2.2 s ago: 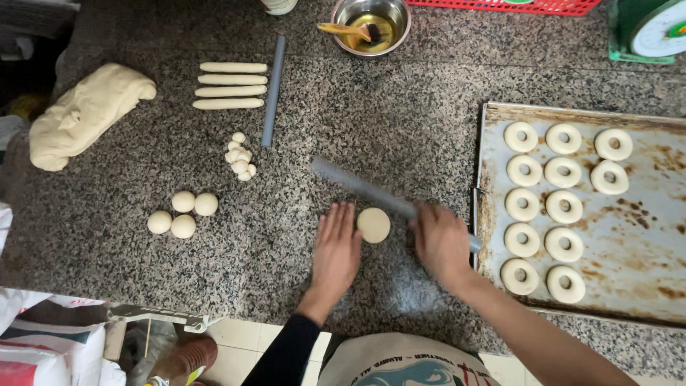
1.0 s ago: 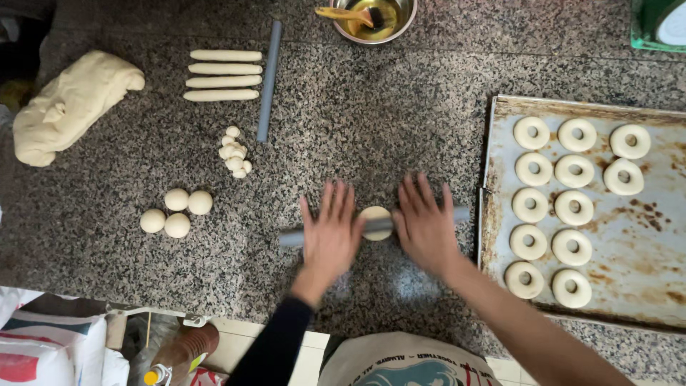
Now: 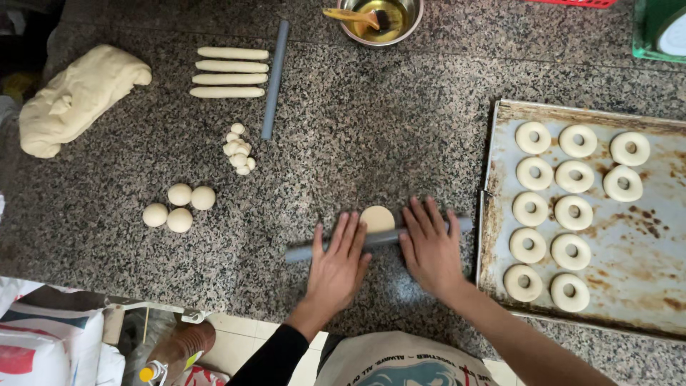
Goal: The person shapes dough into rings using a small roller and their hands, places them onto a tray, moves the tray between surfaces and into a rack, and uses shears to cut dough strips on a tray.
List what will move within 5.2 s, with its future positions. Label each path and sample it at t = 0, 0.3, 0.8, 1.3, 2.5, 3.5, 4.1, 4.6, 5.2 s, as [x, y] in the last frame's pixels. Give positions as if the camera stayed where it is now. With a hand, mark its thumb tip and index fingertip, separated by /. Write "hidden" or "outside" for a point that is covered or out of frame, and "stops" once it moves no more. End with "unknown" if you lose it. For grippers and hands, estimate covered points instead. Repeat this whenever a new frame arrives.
thick gray pipe roller: [378, 239] [375, 212] [363, 226] [341, 240] [342, 238] [356, 233] [484, 138] [411, 198] [424, 190]
left hand: [368, 248]/[359, 218] [354, 190]/[341, 162] [264, 196]/[223, 179] [299, 253]/[312, 252] [361, 218]/[366, 245] [397, 192]/[393, 218] [386, 229]/[383, 226] [290, 196]/[291, 193] [368, 211]/[365, 197]
right hand: [403, 229]/[408, 204] [391, 184]/[402, 153] [390, 244]/[397, 225] [288, 232]/[297, 206] [328, 225]/[352, 234] [348, 218]/[354, 233] [463, 159]/[469, 164] [411, 218]/[420, 187] [399, 224]/[401, 209]

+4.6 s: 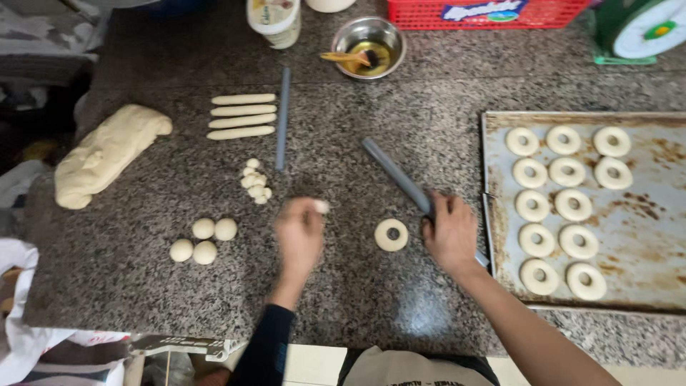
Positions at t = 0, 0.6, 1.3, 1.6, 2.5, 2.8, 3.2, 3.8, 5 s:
dough piece: [391, 235] [402, 231] [405, 234] [407, 246] [612, 217] [612, 207] [629, 201] stops
dough piece: [181, 251] [181, 251] [181, 251] [181, 251] [181, 251] [181, 251] [181, 251] [181, 251] [173, 264]
left hand: [316, 208]/[317, 205] [387, 219]/[382, 207] [400, 239]/[398, 228] [407, 251]/[405, 239] [611, 210]/[596, 198] [614, 199]/[604, 193] [622, 215]/[613, 199] [527, 229]/[518, 202] [192, 260]/[179, 251]
right hand: [427, 221]/[432, 191] [417, 228]/[416, 215] [412, 243]/[409, 234] [416, 253]/[414, 239] [619, 216]/[610, 209] [614, 209]/[608, 197] [647, 215]/[642, 197] [581, 200]/[572, 185] [281, 229]/[282, 219]

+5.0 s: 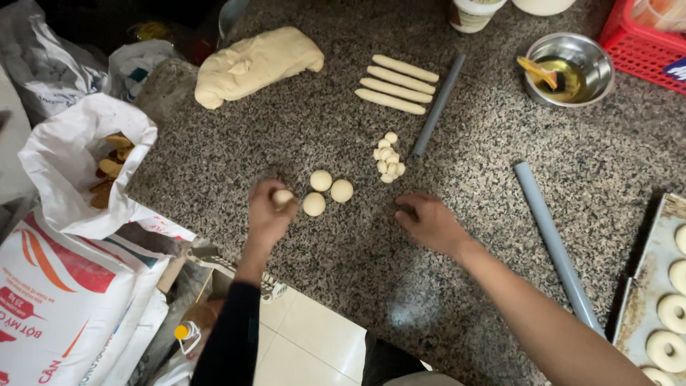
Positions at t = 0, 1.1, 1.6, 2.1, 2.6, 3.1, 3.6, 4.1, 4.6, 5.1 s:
thick gray pipe roller: [557, 249] [559, 247] [568, 243] [604, 219] [568, 227] [508, 270] [504, 277] [559, 237] [536, 263] [514, 260]
dough piece: [282, 198] [491, 259] [525, 274] [522, 271] [519, 268] [516, 265] [514, 265] [509, 269] stops
left hand: [296, 202]/[288, 188] [486, 219]/[489, 241] [519, 278]/[520, 245] [551, 242]/[534, 211] [558, 253]/[549, 222] [493, 261]/[489, 233] [481, 282]/[487, 253] [504, 269]/[502, 249] [490, 262]/[485, 235] [507, 227]/[502, 193]
right hand: [398, 214]/[398, 203] [565, 265]/[569, 252] [560, 257]/[579, 242] [597, 248]/[606, 244] [574, 243]/[578, 243] [526, 271]/[541, 250] [518, 293]/[534, 264] [562, 263]/[577, 248] [546, 279]/[551, 263] [534, 240]/[553, 212]

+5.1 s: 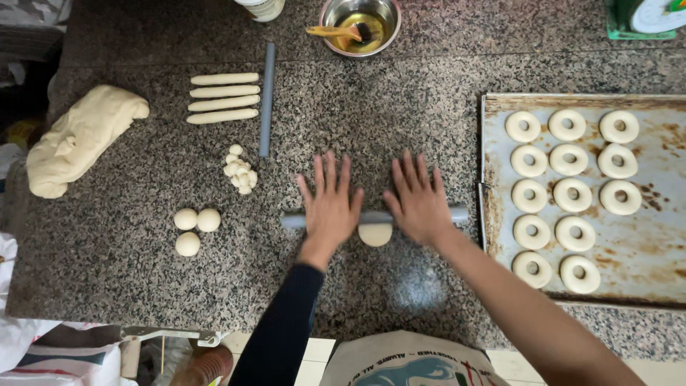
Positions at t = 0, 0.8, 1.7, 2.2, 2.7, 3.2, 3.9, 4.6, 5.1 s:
thick gray pipe roller: [374, 218] [401, 181] [377, 231] [381, 252] [409, 185] [384, 218] [379, 242] [379, 239] [389, 258]
left hand: [359, 190]/[344, 160] [380, 227]/[376, 203] [367, 217]/[353, 185] [366, 267]/[364, 237] [387, 232]/[373, 218] [360, 234]/[349, 208] [367, 248]/[357, 221] [365, 236]/[355, 209] [352, 273]/[348, 244]
right hand: [384, 191]/[395, 156] [418, 203]/[425, 183] [392, 217]/[402, 190] [411, 258]/[405, 231] [424, 208]/[430, 187] [404, 226]/[405, 208] [396, 234]/[398, 207] [398, 228]/[403, 201] [415, 261]/[411, 238]

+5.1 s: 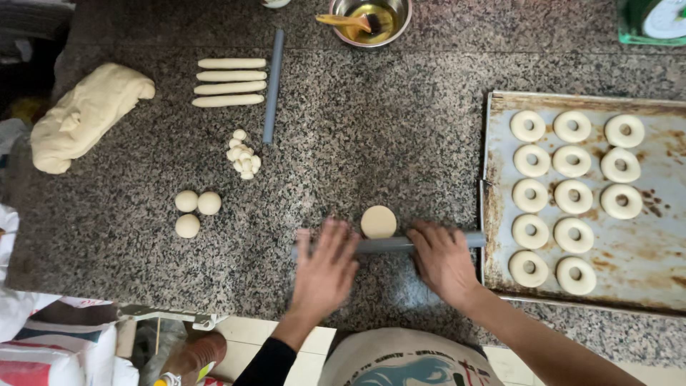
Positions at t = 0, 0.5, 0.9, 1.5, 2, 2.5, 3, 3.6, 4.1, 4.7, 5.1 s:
thick gray pipe roller: [388, 246] [304, 229] [317, 237] [333, 226] [346, 222] [348, 205] [352, 207] [465, 115] [413, 196] [414, 186] [414, 186]
small dough cutout: hidden hidden hidden hidden hidden hidden hidden hidden [342, 214] [283, 183] [247, 164]
left hand: [350, 259]/[348, 230] [201, 208]/[270, 228] [331, 214]/[331, 244] [358, 197]/[353, 232] [366, 189]/[368, 221] [374, 160]/[380, 198] [389, 167]/[381, 205] [369, 229]/[369, 224] [338, 212]/[338, 215] [253, 164]/[255, 160] [373, 218]/[370, 214]
right hand: [413, 250]/[411, 227] [291, 246]/[301, 219] [299, 229]/[318, 234] [315, 218]/[329, 222] [324, 218]/[334, 222] [333, 212]/[347, 219] [341, 213]/[345, 212] [437, 139]/[438, 145] [415, 218]/[422, 186] [388, 216]/[389, 203] [381, 223]/[388, 215]

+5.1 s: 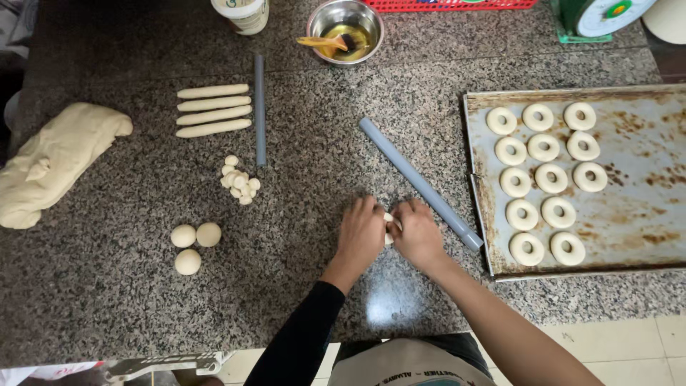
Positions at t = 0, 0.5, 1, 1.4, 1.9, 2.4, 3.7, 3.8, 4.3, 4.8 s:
dough piece: [389, 227] [385, 232] [465, 221] [567, 226] [584, 219] [600, 212] stops
dough ball: [188, 262] [188, 262] [188, 262] [188, 262] [188, 262] [188, 262] [201, 269] [225, 267] [323, 236] hidden
left hand: [384, 221]/[379, 217] [385, 235]/[382, 226] [473, 221]/[468, 214] [572, 221]/[559, 204] [588, 212]/[583, 205] [600, 241]/[601, 220] [210, 263]/[197, 257] [216, 258]/[214, 249] [313, 204]/[322, 223] [392, 230]/[383, 200]
right hand: [391, 225]/[397, 216] [390, 241]/[388, 233] [480, 221]/[476, 203] [581, 223]/[574, 213] [586, 217]/[590, 200] [624, 227]/[622, 210] [311, 228]/[306, 215] [316, 227]/[309, 219] [385, 193]/[380, 189] [422, 202]/[436, 175]

